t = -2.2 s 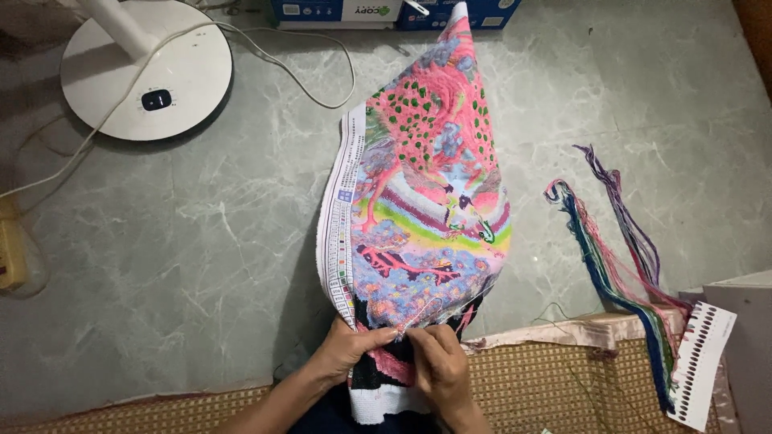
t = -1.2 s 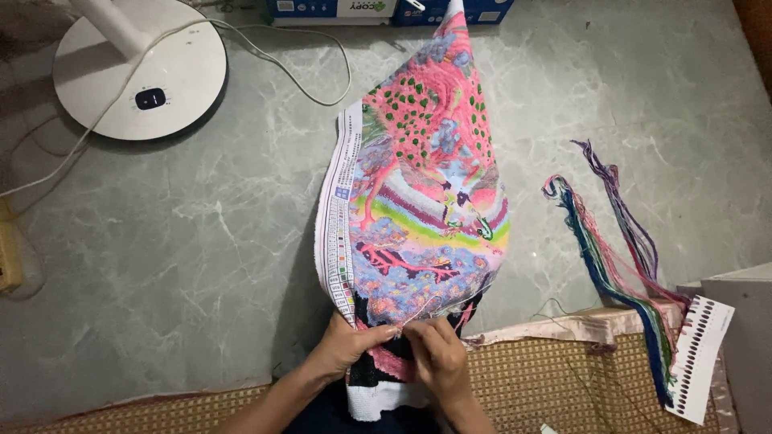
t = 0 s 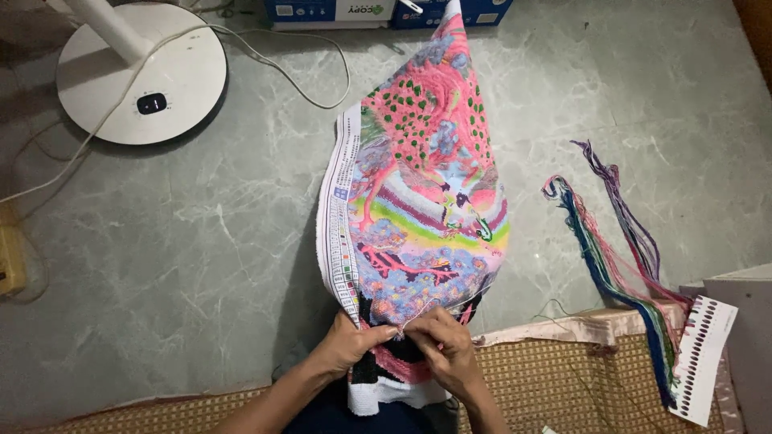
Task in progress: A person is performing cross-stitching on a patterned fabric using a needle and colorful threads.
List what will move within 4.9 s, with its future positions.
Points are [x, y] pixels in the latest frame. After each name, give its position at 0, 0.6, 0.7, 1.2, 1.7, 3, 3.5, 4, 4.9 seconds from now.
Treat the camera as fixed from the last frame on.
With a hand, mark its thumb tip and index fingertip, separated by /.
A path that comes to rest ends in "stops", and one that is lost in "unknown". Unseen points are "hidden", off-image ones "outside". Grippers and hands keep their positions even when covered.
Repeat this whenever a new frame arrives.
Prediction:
needle with pale thread: [402, 329] [401, 330] [402, 330] [405, 331] [403, 333] [401, 335] hidden hidden [400, 349]
left hand: [388, 334]/[390, 301] [392, 337]/[395, 299] [392, 336]/[395, 296] [391, 335]/[394, 303] [389, 336]/[393, 302] [395, 333]/[397, 321] [388, 327]/[391, 300] [387, 329]/[389, 301] [390, 335]/[391, 307]
right hand: [412, 337]/[404, 331] [409, 339]/[405, 335] [408, 337]/[405, 334] [416, 340]/[409, 329] [416, 337]/[407, 331] [381, 349]/[392, 333] unknown

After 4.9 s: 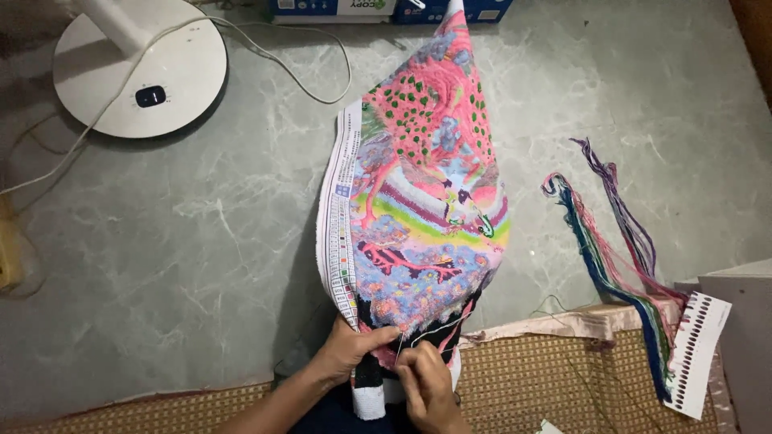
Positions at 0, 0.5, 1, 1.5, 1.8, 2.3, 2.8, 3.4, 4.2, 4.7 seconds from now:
needle with pale thread: [399, 348] [419, 356] [424, 339] [411, 328] [430, 326] [405, 330] stops
right hand: [401, 367]/[398, 368] [428, 363]/[424, 364] [431, 351]/[424, 343] [414, 326]/[413, 324] [432, 337]/[428, 325] [415, 344]/[409, 326] [417, 346]/[409, 331] [416, 343]/[410, 328] [416, 342]/[408, 335] [412, 339]/[408, 337]

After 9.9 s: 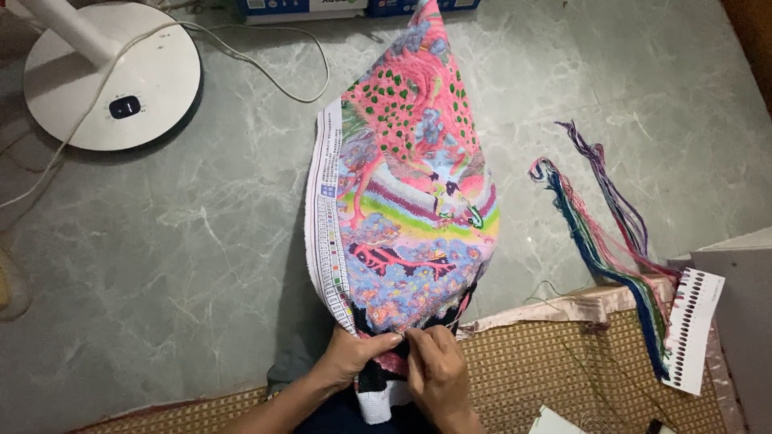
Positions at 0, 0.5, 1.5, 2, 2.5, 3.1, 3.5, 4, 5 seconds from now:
left hand: [392, 341]/[389, 306] [394, 344]/[391, 303] [391, 340]/[391, 305] [392, 340]/[391, 305] [396, 342]/[393, 309] [393, 340]/[397, 322] [394, 339]/[401, 334] [393, 340]/[397, 337] [396, 347]/[396, 310]
right hand: [413, 346]/[409, 331] [416, 346]/[408, 331] [416, 351]/[411, 334] [417, 353]/[409, 333] [413, 350]/[410, 334] [410, 351]/[410, 336] [410, 351]/[408, 337] [412, 348]/[409, 338] [402, 329]/[405, 324]

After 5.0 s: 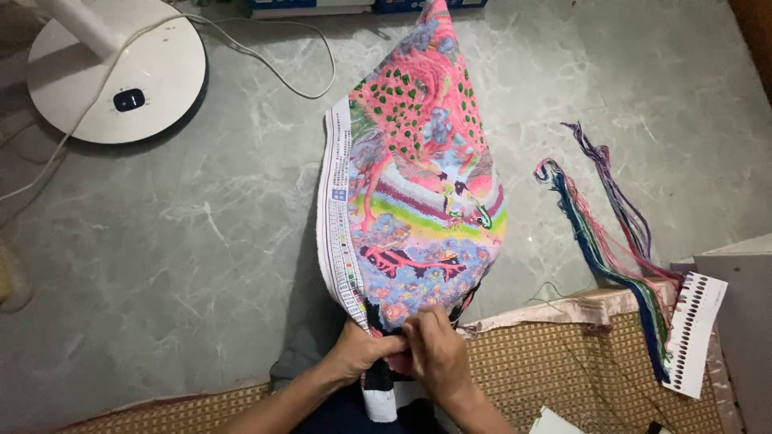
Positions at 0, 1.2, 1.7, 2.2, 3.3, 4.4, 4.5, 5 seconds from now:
needle with pale thread: [408, 319] hidden [423, 311] [451, 312] [405, 328] stops
left hand: [400, 345]/[400, 307] [390, 334]/[390, 296] [388, 334]/[386, 294] [390, 334]/[387, 296] [392, 334]/[393, 307] [389, 335]/[389, 301] stops
right hand: [407, 326]/[411, 321] [660, 255]/[663, 250] [427, 313]/[428, 316] [449, 326]/[451, 313] [416, 350]/[407, 327] [415, 343]/[407, 331] stops

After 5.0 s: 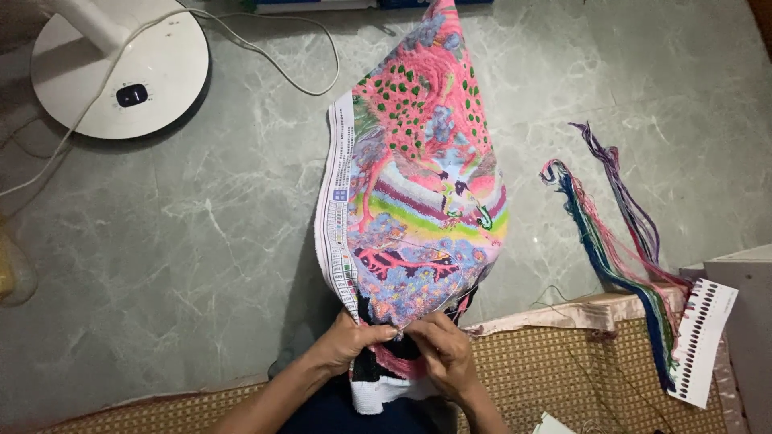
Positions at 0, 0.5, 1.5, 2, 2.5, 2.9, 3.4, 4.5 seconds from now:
needle with pale thread: [402, 330] [406, 332] hidden hidden hidden [401, 332] [427, 324] [402, 328]

